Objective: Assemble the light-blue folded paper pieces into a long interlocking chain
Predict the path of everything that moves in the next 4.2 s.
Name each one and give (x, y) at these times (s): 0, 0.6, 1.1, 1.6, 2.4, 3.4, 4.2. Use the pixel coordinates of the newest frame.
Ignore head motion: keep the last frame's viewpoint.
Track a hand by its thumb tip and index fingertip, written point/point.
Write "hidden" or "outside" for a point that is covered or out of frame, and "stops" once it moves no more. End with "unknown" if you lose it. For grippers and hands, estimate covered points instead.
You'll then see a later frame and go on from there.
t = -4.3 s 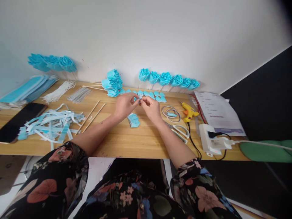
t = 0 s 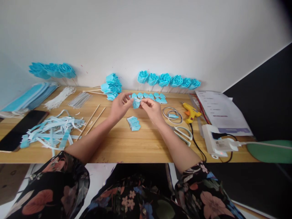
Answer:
left hand: (133, 100)/(134, 96) (137, 105)/(135, 108) (135, 105)/(133, 108) (134, 103)/(132, 106) (134, 103)/(133, 106) (110, 85)/(107, 81) (138, 107)/(135, 109)
right hand: (140, 102)/(139, 103) (138, 106)/(139, 107) (139, 106)/(138, 107) (150, 95)/(152, 86) (143, 88)/(145, 75) (144, 105)/(144, 107) (144, 105)/(142, 105)

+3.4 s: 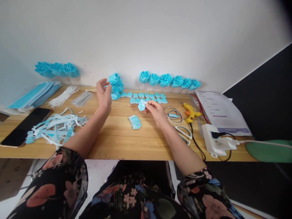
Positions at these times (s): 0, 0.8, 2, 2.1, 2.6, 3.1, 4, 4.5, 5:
left hand: (113, 84)/(110, 80) (140, 105)/(136, 107) (140, 105)/(137, 107) (139, 104)/(137, 107) (140, 105)/(140, 107) (139, 106)/(140, 108) (136, 105)/(139, 107) (132, 102)/(133, 104) unknown

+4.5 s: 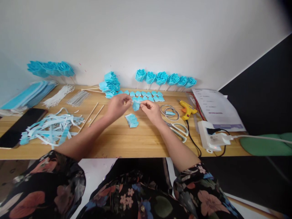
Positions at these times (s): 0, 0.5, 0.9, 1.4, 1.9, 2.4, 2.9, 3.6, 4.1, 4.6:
light-blue folded piece with white edge: (136, 106) (139, 104) (140, 103) (139, 105) (139, 109) (136, 112) (140, 105) (132, 100) (135, 101) (135, 102)
stack of light-blue folded pieces: (132, 120) (132, 120) (132, 120) (132, 120) (133, 122) (133, 120) (138, 113) (132, 112) stops
right hand: (140, 105)/(140, 106) (142, 103)/(143, 104) (142, 102)/(142, 100) (142, 104)/(142, 104) (141, 107)/(141, 106) (138, 110)/(137, 110) (143, 103)/(143, 104) (135, 111)/(133, 108) (136, 111)/(136, 107) (137, 111)/(135, 107)

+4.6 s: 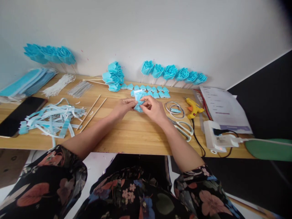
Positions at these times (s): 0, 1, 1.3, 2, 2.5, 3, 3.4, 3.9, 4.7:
left hand: (139, 102)/(138, 106) (140, 103)/(140, 105) (138, 101)/(138, 101) (138, 100)/(138, 101) (140, 101)/(140, 101) (141, 103)/(141, 100) (140, 101)/(140, 95) (138, 103)/(137, 97) (139, 102)/(139, 96)
right hand: (141, 106)/(140, 102) (141, 107)/(140, 101) (144, 100)/(141, 99) (144, 101)/(145, 103) (146, 99)/(146, 102) (142, 102)/(147, 106) (144, 101)/(146, 105) (143, 100)/(143, 104) (141, 103)/(146, 108)

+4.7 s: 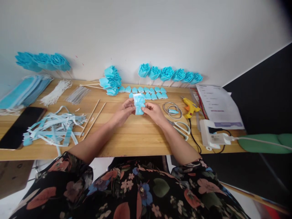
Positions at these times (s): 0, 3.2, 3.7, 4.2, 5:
light-blue folded piece with white edge: (139, 100) (145, 97) (144, 96) (149, 94) (141, 93)
stack of light-blue folded pieces: (140, 110) (143, 108) (143, 107) (146, 104) (140, 104)
right hand: (140, 108)/(145, 111) (145, 106)/(143, 100) (145, 106)/(144, 100) (149, 102)/(146, 96) (141, 102)/(140, 97)

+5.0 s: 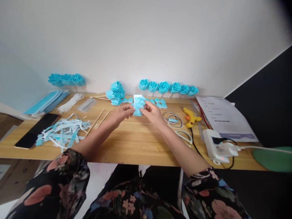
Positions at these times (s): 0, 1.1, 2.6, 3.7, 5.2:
light-blue folded piece with white edge: (139, 101) (138, 104) (137, 105) (138, 108) (140, 111)
stack of light-blue folded pieces: (138, 111) (138, 114) (137, 114) (138, 117) (140, 120)
right hand: (139, 109)/(139, 105) (138, 111)/(138, 110) (138, 112)/(139, 110) (139, 112)/(141, 112) (141, 110)/(140, 105)

